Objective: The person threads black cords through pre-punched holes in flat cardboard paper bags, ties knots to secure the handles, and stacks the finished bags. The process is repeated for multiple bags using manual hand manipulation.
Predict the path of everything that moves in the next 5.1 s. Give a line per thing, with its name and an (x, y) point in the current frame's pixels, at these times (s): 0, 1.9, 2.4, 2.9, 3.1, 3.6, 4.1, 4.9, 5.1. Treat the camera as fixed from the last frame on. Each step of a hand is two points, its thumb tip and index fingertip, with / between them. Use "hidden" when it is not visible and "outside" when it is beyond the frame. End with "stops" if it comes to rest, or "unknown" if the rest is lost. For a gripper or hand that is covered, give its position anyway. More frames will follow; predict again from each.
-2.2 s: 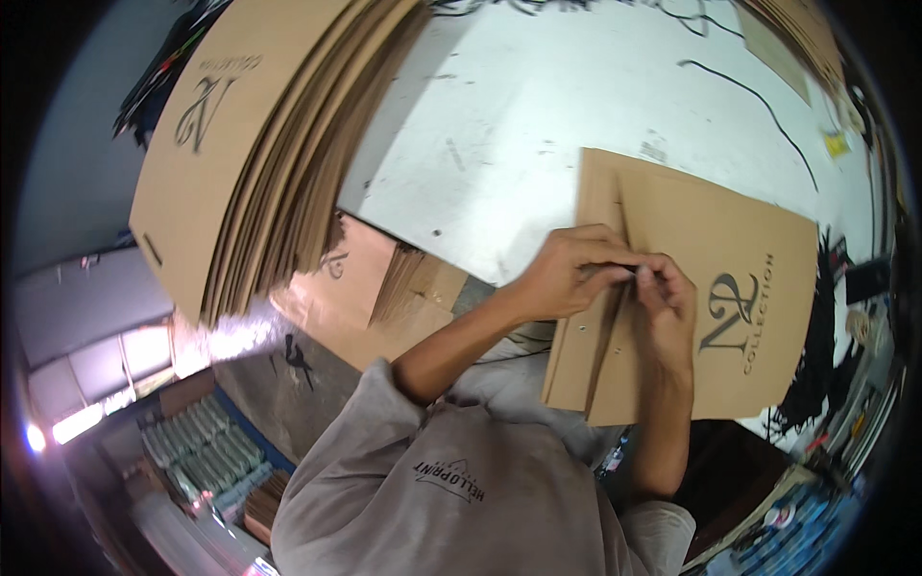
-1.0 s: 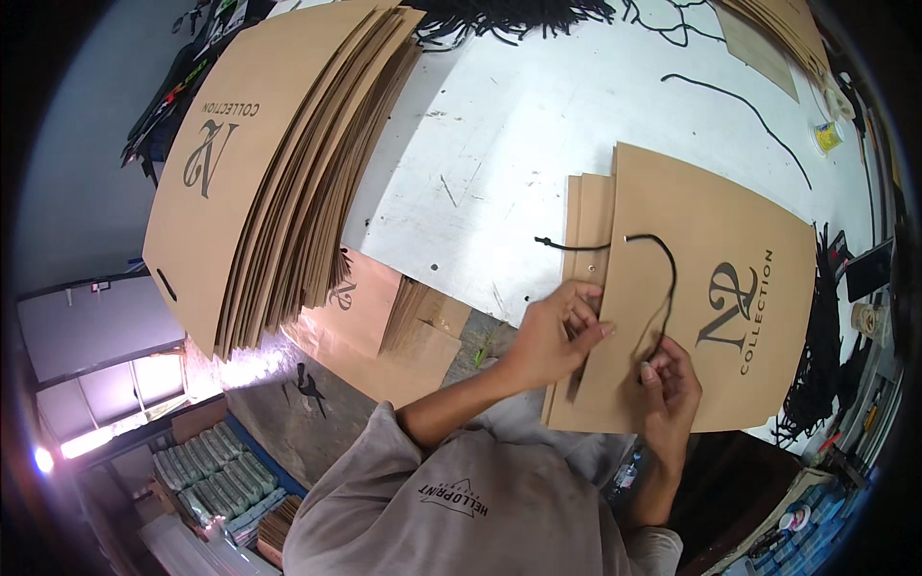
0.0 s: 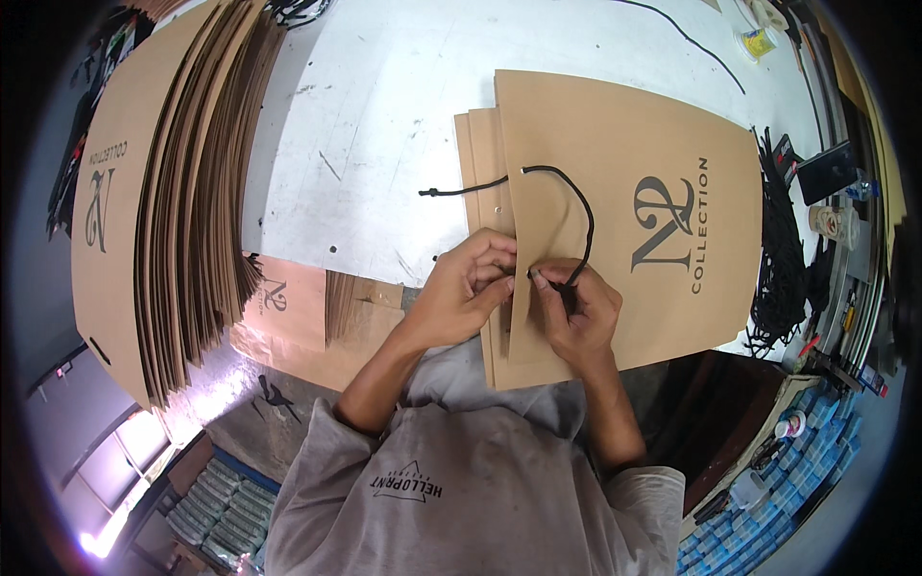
brown paper bag with logo: (634, 228) (629, 231) (613, 227) (711, 268) (635, 297) (602, 237) (601, 246) stops
black cord: (565, 177) (520, 227) (520, 223) (487, 202) (473, 193) (438, 172) stops
black cord: hidden hidden hidden hidden hidden (762, 264) (703, 245) (613, 244) (613, 246)
left hand: (509, 283)/(520, 251) (497, 301)/(506, 294) (417, 238)/(411, 210) (344, 209)/(340, 216) (330, 184)/(322, 199) (351, 199)/(342, 214) (303, 239)/(405, 240) (470, 225)/(479, 199) (474, 220)/(482, 199)
right hand: (542, 280)/(547, 272) (517, 296)/(516, 286) (629, 141)/(660, 72) (753, 363)/(773, 350) (655, 437)/(659, 421) (761, 264)/(763, 262) (700, 252)/(703, 236) (501, 224)/(503, 216) (505, 226)/(507, 220)

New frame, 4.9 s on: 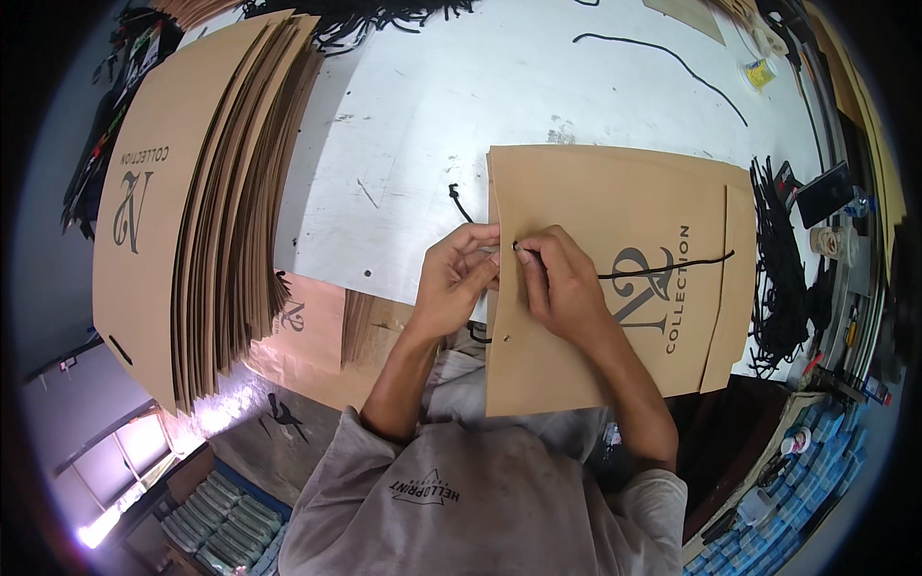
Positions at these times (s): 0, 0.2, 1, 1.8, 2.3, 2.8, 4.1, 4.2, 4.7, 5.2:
black cord: (627, 274) (627, 275) (627, 279) (601, 280) (600, 280) (593, 267) (596, 254) (600, 255) (584, 231) (563, 228)
left hand: (497, 255)/(506, 232) (502, 251)/(509, 232) (504, 252)/(507, 230) (482, 259)/(482, 239) (490, 264)/(495, 239) (470, 297)/(469, 273) (498, 266)/(507, 255) (506, 264)/(513, 251) (445, 277)/(444, 255) (516, 317)/(504, 314)
right hand: (527, 256)/(529, 248) (530, 257)/(532, 251) (527, 257)/(523, 251) (516, 270)/(520, 243) (503, 280)/(518, 237) (494, 295)/(494, 263) (522, 261)/(516, 263) (523, 257)/(513, 259) (508, 258)/(516, 246) (599, 315)/(599, 307)

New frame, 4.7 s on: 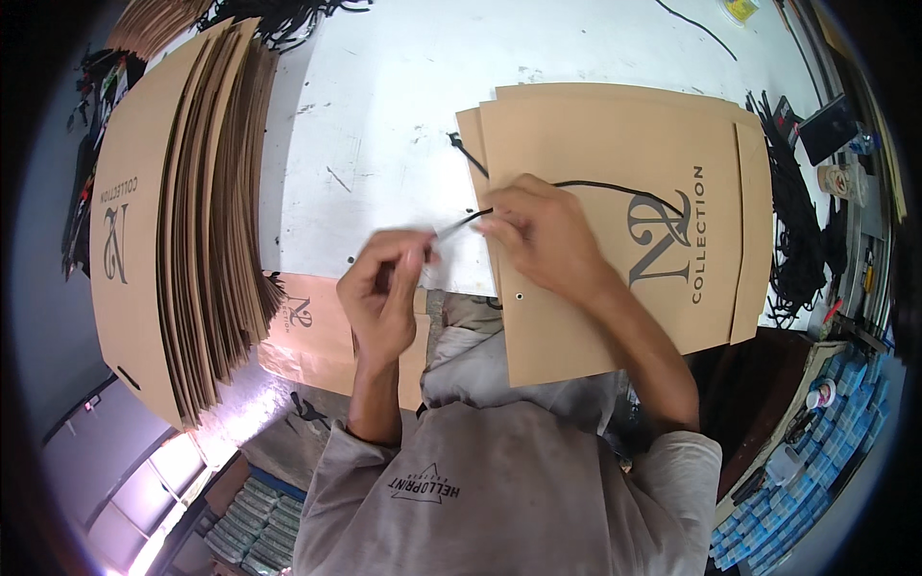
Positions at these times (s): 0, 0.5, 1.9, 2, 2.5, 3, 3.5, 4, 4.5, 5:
brown paper bag with logo: (631, 230) (629, 225) (638, 222) (638, 221) (634, 221) (634, 221) (634, 221) (634, 221) (640, 193) hidden
black cord: (468, 154) (468, 154) (468, 154) (468, 154) (468, 154) (468, 154) (468, 154) (468, 154) (496, 107) hidden
black cord: (569, 184) (547, 185) (534, 231) (530, 226) (529, 236) (524, 224) (524, 224) (520, 209) (537, 165) (325, 249)
left hand: (422, 254)/(417, 230) (511, 285)/(498, 283) (441, 283)/(451, 264) (438, 271)/(448, 251) (410, 282)/(412, 262) (492, 282)/(478, 271) (501, 291)/(503, 273) (457, 348)/(464, 345) (414, 212)/(391, 196) (406, 205)/(384, 199)
right hand: (491, 224)/(498, 210) (599, 274)/(598, 265) (535, 257)/(545, 255) (531, 259)/(542, 264) (526, 288)/(535, 269) (519, 278)/(514, 267) (524, 284)/(518, 285) (499, 291)/(501, 277) (662, 116)/(677, 66) unknown

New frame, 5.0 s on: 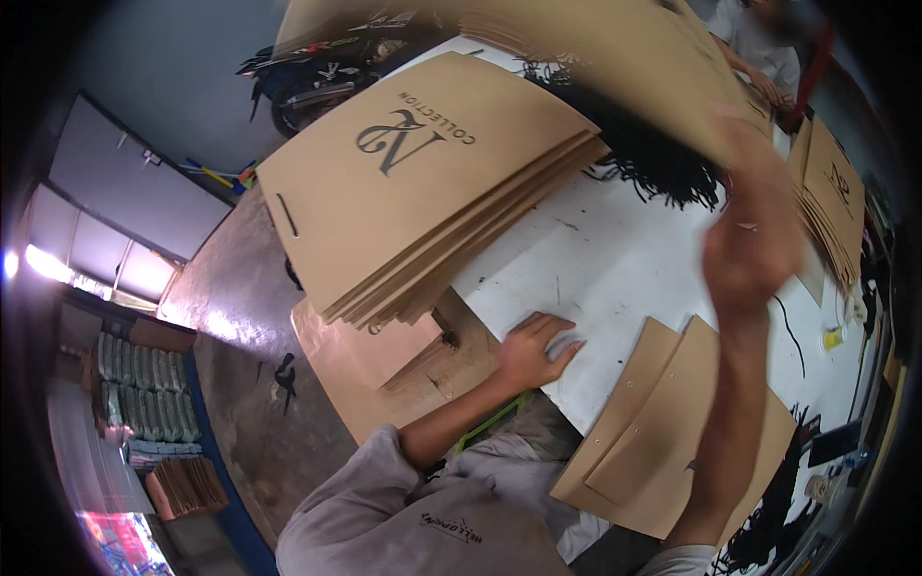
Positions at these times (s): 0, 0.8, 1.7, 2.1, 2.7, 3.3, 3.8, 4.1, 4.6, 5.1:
brown paper bag with logo: (605, 50) (428, 156) stops
brown paper bag with logo: (691, 432) (691, 432) (711, 446) (702, 448) (691, 444) stops
black cord: (549, 328) (281, 209) stops
black cord: hidden hidden (692, 452) (700, 439) (684, 430) (675, 428) (666, 427) (670, 426) (675, 427) (665, 436)
left hand: (578, 342)/(570, 327) (575, 344)/(572, 334) (653, 384)/(652, 362) (643, 390)/(645, 366) (619, 407)/(628, 380) (613, 413)/(630, 401) (624, 415)/(636, 403) (623, 413)/(635, 406) (631, 409)/(633, 386) (612, 399)/(623, 388)
right hand: (731, 168)/(726, 114) (778, 412)/(799, 402) (666, 468)/(669, 459) (647, 470)/(655, 447) (662, 459)/(668, 456) (639, 423)/(643, 418) (636, 424)/(637, 428) (633, 423)/(639, 427) (620, 437)/(623, 427) (620, 409)/(622, 404)

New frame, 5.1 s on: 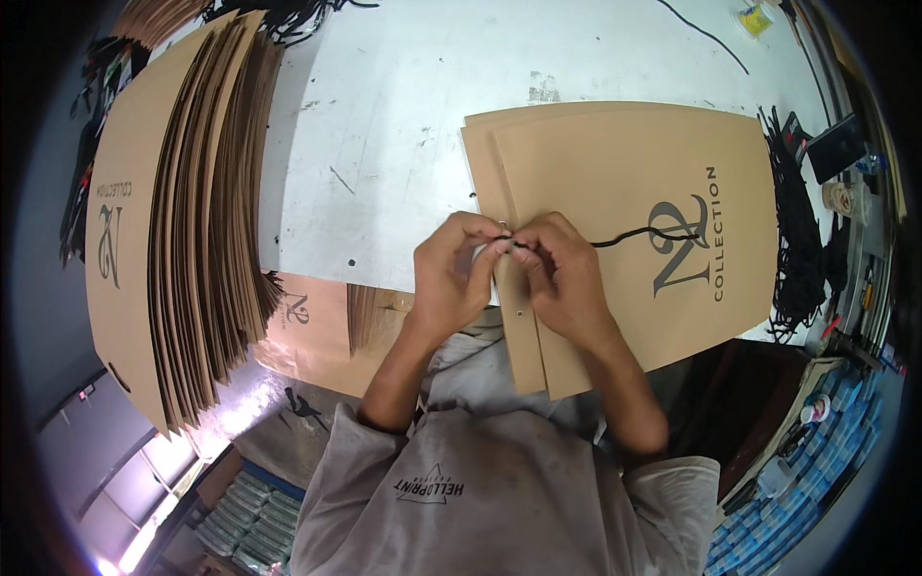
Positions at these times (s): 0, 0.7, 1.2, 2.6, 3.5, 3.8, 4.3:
black cord: (605, 243) (613, 214) (578, 219) (572, 208) (540, 235) stops
left hand: (501, 242)/(502, 223) (470, 256)/(465, 234) (546, 287)/(532, 281) (514, 319)/(507, 291) (507, 290)/(506, 286) (472, 273)/(509, 284) (489, 282)/(517, 290)
right hand: (519, 248)/(518, 240) (523, 228)/(520, 209) (626, 286)/(629, 267) (553, 305)/(548, 293) (528, 304)/(523, 291) (527, 315)/(526, 301) (514, 328)/(504, 315)

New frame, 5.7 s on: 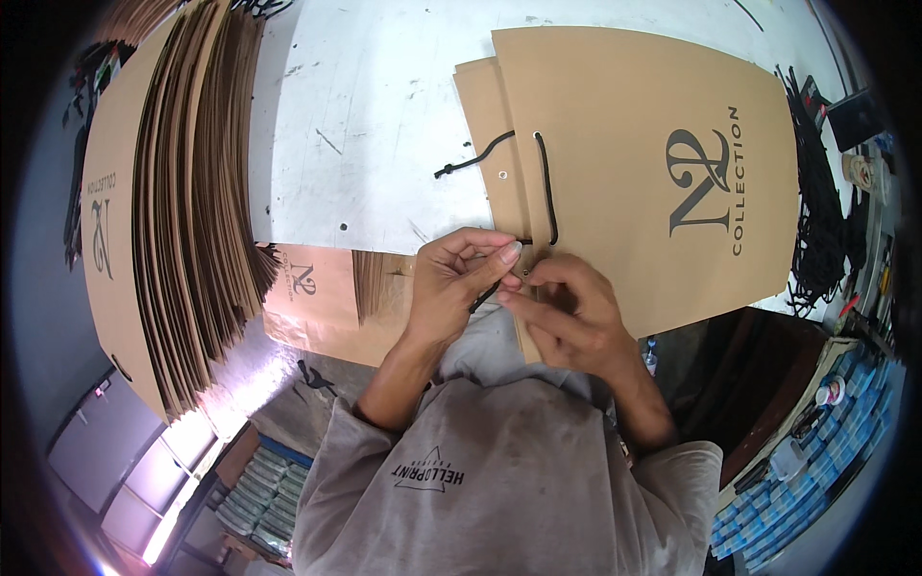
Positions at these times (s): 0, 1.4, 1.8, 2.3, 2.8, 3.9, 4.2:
brown paper bag with logo: (655, 176) (655, 176) (662, 185) hidden (633, 187) (646, 205) (636, 205)
black cord: (549, 190) (544, 180) (521, 178) hidden hidden (442, 159) (442, 159)
left hand: (507, 251)/(510, 239) (500, 289)/(500, 290) (440, 210)/(443, 201) (391, 177)/(380, 152) (363, 134)/(363, 139) (500, 222)/(486, 184) (489, 210)/(493, 177)
right hand: (530, 305)/(516, 296) (518, 261)/(516, 252) (630, 99)/(651, 23) unknown

